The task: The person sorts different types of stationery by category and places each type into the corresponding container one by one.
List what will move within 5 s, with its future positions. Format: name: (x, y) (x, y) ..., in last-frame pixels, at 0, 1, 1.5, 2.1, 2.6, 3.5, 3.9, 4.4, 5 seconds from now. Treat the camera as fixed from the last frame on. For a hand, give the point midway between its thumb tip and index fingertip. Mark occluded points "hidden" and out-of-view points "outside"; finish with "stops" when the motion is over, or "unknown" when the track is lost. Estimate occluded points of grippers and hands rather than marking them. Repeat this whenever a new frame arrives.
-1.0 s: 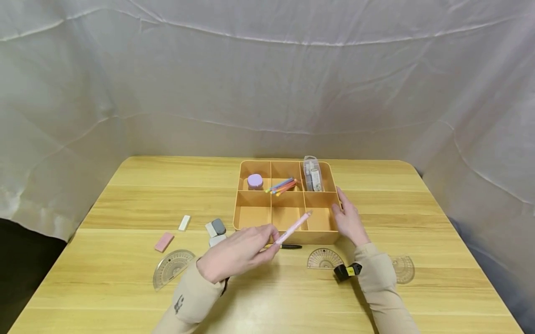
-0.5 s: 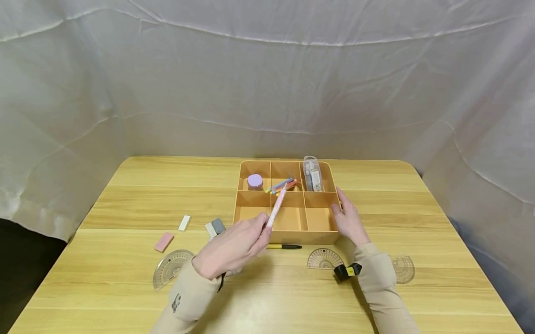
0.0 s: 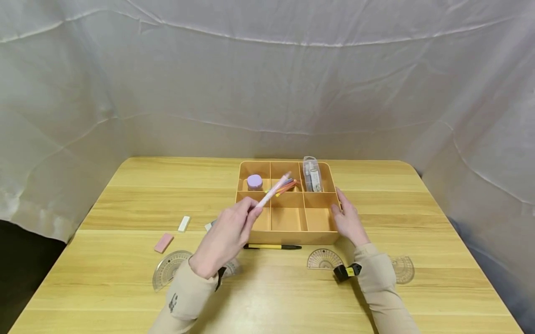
pink pen: (267, 198) (237, 191) (241, 206) (246, 218) stops
left hand: (262, 213) (234, 194) (240, 207) (249, 218) (247, 227) (266, 249) (263, 257) stops

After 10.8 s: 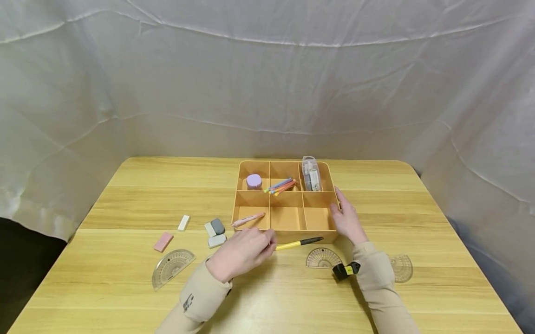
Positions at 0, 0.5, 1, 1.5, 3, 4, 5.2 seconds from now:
yellow and black pen: (288, 246) (295, 230) (278, 208) (249, 188) (238, 200) (246, 213) (248, 215)
left hand: (274, 246) (280, 233) (263, 210) (236, 192) (229, 203) (244, 214) (225, 202)

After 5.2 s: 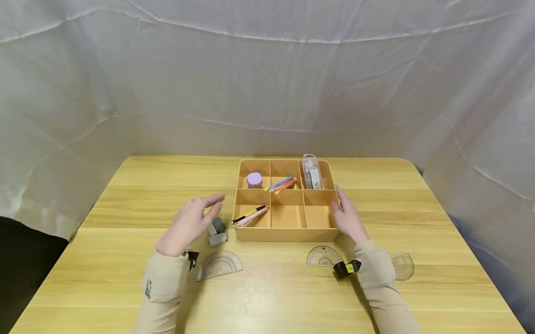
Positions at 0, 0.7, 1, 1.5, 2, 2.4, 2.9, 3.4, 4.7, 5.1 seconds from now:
dark gray eraser: (218, 225) (218, 225) (218, 225) (217, 224) (218, 224) (217, 224) (217, 223) (217, 222) (214, 210) (222, 190)
left hand: (225, 201) (217, 222) (222, 226) (220, 228) (220, 227) (220, 226) (220, 226) (220, 226) (217, 214) (225, 189)

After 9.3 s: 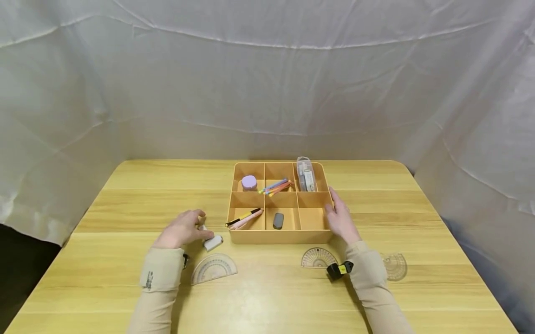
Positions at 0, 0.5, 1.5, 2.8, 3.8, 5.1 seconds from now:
small white eraser: (204, 230) (204, 231) (203, 228) (198, 214) (210, 197) (287, 216)
left hand: (210, 227) (210, 230) (207, 229) (202, 215) (213, 196) (288, 210)

